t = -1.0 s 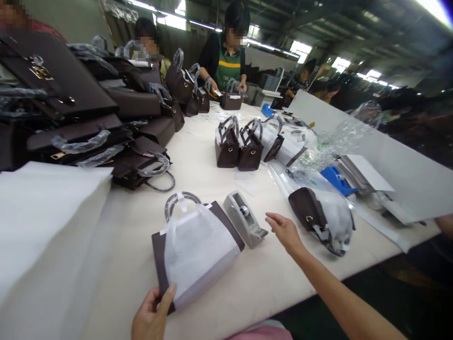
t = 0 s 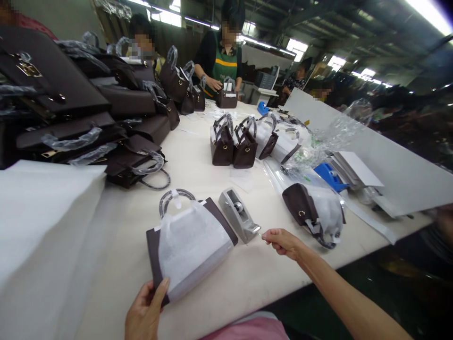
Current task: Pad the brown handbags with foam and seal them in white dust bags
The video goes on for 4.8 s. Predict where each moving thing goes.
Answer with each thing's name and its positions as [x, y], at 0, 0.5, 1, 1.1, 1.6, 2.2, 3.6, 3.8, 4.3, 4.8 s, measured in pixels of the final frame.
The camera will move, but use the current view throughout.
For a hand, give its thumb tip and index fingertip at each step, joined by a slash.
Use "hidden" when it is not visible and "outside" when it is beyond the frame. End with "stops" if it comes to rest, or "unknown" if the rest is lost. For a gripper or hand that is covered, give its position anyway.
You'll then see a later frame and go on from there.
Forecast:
brown handbag wrapped in white foam: [191, 247] [190, 246] [187, 249] [184, 249] [186, 248] [188, 250] [192, 249] [183, 250] [175, 263] [179, 263]
piece of clear tape: [260, 235] [231, 265] [162, 294] [163, 292] [167, 292] [171, 303] hidden hidden hidden hidden
left hand: [168, 281]/[163, 284] [161, 284]/[164, 286] [158, 292]/[146, 279] [158, 295]/[154, 278] [160, 293]/[170, 278] [162, 294]/[171, 280] [149, 277]/[150, 264] [147, 268]/[147, 257] [135, 310]/[133, 297] [94, 328]/[101, 275]
right hand: [261, 237]/[266, 239] [232, 268]/[239, 277] [161, 294]/[173, 298] [163, 291]/[172, 298] [170, 292]/[171, 289] [171, 301]/[182, 299] [209, 202]/[208, 205] [216, 210]/[211, 215] [224, 259]/[217, 251] [239, 251]/[224, 220]

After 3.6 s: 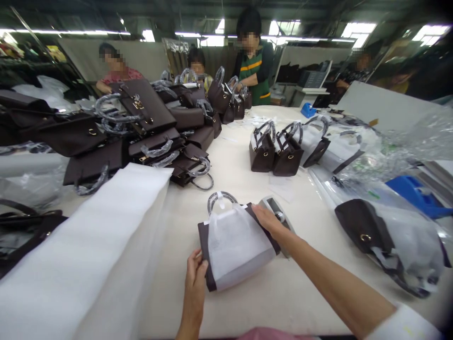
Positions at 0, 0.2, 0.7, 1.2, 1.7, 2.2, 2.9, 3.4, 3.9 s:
brown handbag wrapped in white foam: [237, 246] [231, 244] [224, 254] [232, 253] [231, 256] [230, 255] [229, 257] [231, 258] [228, 269]
left hand: [205, 259]/[203, 249] [205, 251]/[203, 242] [196, 281]/[193, 271] [180, 281]/[178, 246] [187, 269]/[193, 247] [192, 264]/[194, 250] [192, 263]/[193, 249] [192, 273]/[198, 258] unknown
right hand: [254, 205]/[252, 208] [263, 213]/[256, 217] [270, 262]/[262, 252] [290, 257]/[272, 224] [284, 252]/[267, 223] [271, 236]/[261, 234] [261, 236]/[253, 241] [259, 246]/[244, 234] [231, 257]/[225, 258]

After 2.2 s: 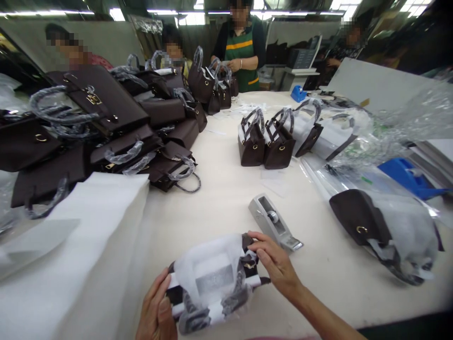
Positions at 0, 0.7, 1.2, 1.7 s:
brown handbag wrapped in white foam: [214, 281] [214, 284] [215, 287] [213, 300]
left hand: [167, 301]/[171, 280] [169, 297]/[171, 278] [169, 311]/[176, 290] unknown
right hand: [261, 252]/[250, 249] [250, 252]/[242, 259] [247, 271]/[230, 255] [216, 283]/[209, 285]

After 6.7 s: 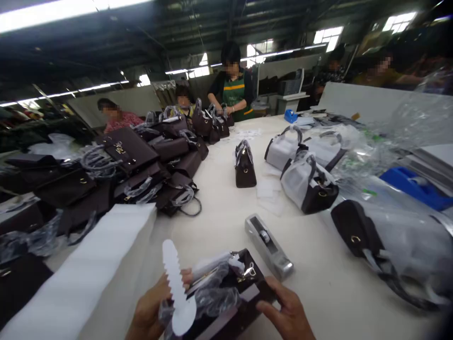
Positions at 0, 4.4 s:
left hand: [178, 304]/[186, 288] outside

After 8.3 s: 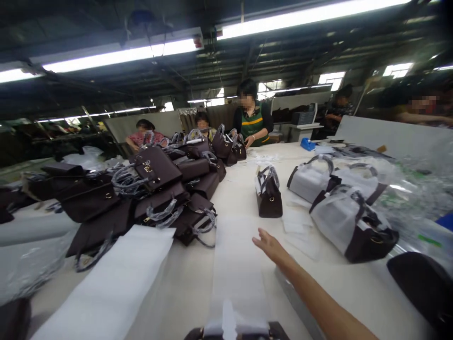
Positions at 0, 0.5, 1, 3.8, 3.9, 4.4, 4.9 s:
white foam sheet: [239, 272] [232, 279] [222, 288] outside outside outside outside

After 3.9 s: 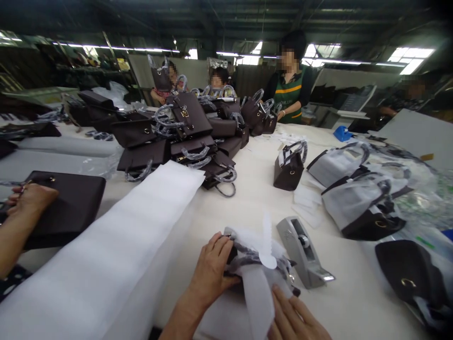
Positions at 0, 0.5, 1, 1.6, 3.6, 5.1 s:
brown handbag with white handle tie: [256, 274] [255, 278] [253, 272] [254, 272] [256, 285] [260, 297]
white foam sheet: [253, 293] [250, 299] [248, 303] [249, 292] [258, 277] [256, 302]
left hand: [230, 275]/[233, 242] [222, 272]/[231, 245] [222, 265]/[231, 246] [227, 261]/[234, 242] [229, 297]/[237, 284] [232, 289]/[241, 285]

